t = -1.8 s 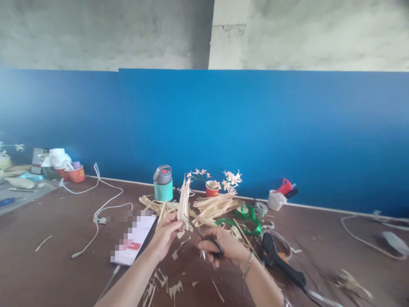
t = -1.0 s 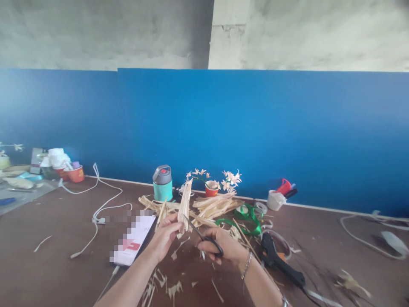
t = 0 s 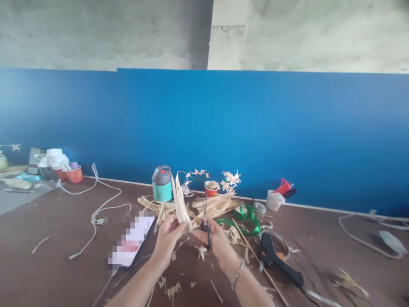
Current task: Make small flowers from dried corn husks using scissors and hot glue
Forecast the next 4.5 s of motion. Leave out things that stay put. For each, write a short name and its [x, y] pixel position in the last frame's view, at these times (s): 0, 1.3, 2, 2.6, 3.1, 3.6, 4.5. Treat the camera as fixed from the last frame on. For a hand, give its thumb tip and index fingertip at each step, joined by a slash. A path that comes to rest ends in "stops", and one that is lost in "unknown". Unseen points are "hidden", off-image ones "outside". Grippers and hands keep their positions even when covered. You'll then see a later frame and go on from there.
black-handled scissors: [206, 224] [205, 227] [191, 237] [192, 232] [196, 228] stops
dried corn husk piece: [180, 205] [174, 211] [165, 214] [165, 216] [167, 220] stops
left hand: [188, 222]/[187, 219] [189, 225]/[190, 226] [174, 214]/[173, 213] [178, 217]/[177, 219] [185, 222]/[186, 223] stops
right hand: [193, 232]/[199, 226] [200, 238]/[199, 227] [196, 246]/[193, 240] [201, 245]/[194, 235] [203, 242]/[196, 229] [202, 241]/[195, 228] [201, 238]/[194, 231]

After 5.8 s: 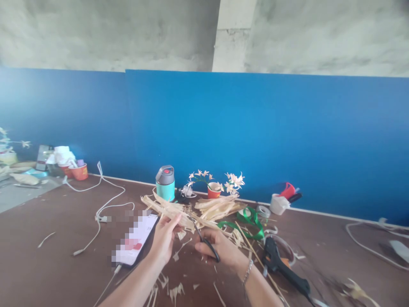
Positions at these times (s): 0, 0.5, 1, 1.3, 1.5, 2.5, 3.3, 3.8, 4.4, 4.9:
black-handled scissors: [202, 239] [202, 238] [202, 238] [202, 239] [202, 239] [201, 242] [201, 247] stops
right hand: [194, 246]/[199, 246] [194, 246]/[199, 247] [194, 248]/[199, 250] [193, 247]/[198, 248] [193, 248]/[199, 249] [195, 252]/[198, 253] [197, 258]/[199, 258] [199, 255]/[199, 254] [199, 261]/[198, 257] [199, 261]/[198, 257]

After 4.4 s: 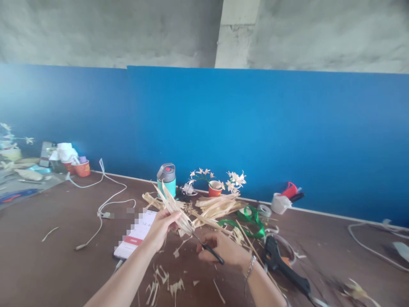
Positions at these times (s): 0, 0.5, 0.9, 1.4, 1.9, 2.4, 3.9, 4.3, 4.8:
right hand: [200, 258]/[198, 254] [200, 258]/[198, 254] [200, 259]/[198, 254] [202, 257]/[198, 255] [201, 257]/[198, 254] [201, 254]/[198, 251] [201, 251]/[198, 247] [199, 250]/[198, 246] [198, 247]/[197, 244]

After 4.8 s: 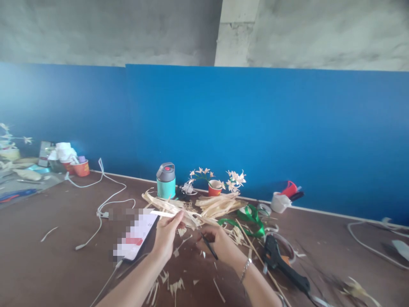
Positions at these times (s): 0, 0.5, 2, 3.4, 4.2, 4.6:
dried corn husk piece: [174, 211] [174, 212] [174, 201] [179, 206] [173, 207] [173, 207]
left hand: [184, 214]/[185, 217] [186, 215]/[186, 218] [180, 210]/[176, 202] [185, 215]/[183, 207] [182, 212]/[179, 209] [183, 213]/[181, 211]
right hand: [198, 247]/[197, 243] [198, 245]/[197, 242] [200, 252]/[199, 252] [201, 253]/[201, 253] [198, 248]/[200, 248] [198, 247]/[200, 247]

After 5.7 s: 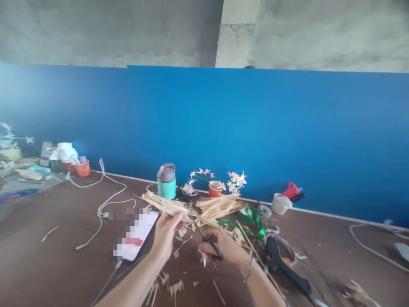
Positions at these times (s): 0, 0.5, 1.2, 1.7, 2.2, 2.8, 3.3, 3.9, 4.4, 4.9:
black-handled scissors: [204, 238] [204, 238] [204, 238] [204, 238] [204, 238] [204, 240] [204, 242] [203, 244] [203, 246] [204, 248]
dried corn husk piece: [172, 209] [172, 209] [172, 209] [171, 209] [172, 209] [173, 208] [175, 207] [177, 207] [180, 206] [183, 207]
right hand: [199, 247]/[202, 250] [199, 247]/[203, 250] [200, 247]/[202, 249] [201, 246]/[202, 251] [201, 248]/[200, 248] [202, 250]/[200, 250] [201, 251]/[200, 251] [202, 254]/[199, 254] [203, 259]/[199, 259] [204, 260]/[201, 260]

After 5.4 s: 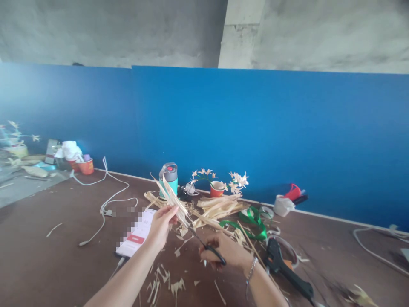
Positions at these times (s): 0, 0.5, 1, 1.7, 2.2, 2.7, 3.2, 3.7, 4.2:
dried corn husk piece: [176, 203] [177, 203] [177, 204] [177, 206] [176, 207] [176, 210] stops
left hand: [180, 207]/[179, 210] [180, 209]/[181, 211] [182, 210]/[182, 214] [182, 211]/[181, 211] [183, 212]/[182, 213] [185, 214]/[184, 215] [186, 215]/[185, 216] stops
right hand: [202, 257]/[201, 257] [201, 256]/[200, 256] [204, 255]/[201, 255] [204, 253]/[201, 253] [204, 250]/[200, 249] stops

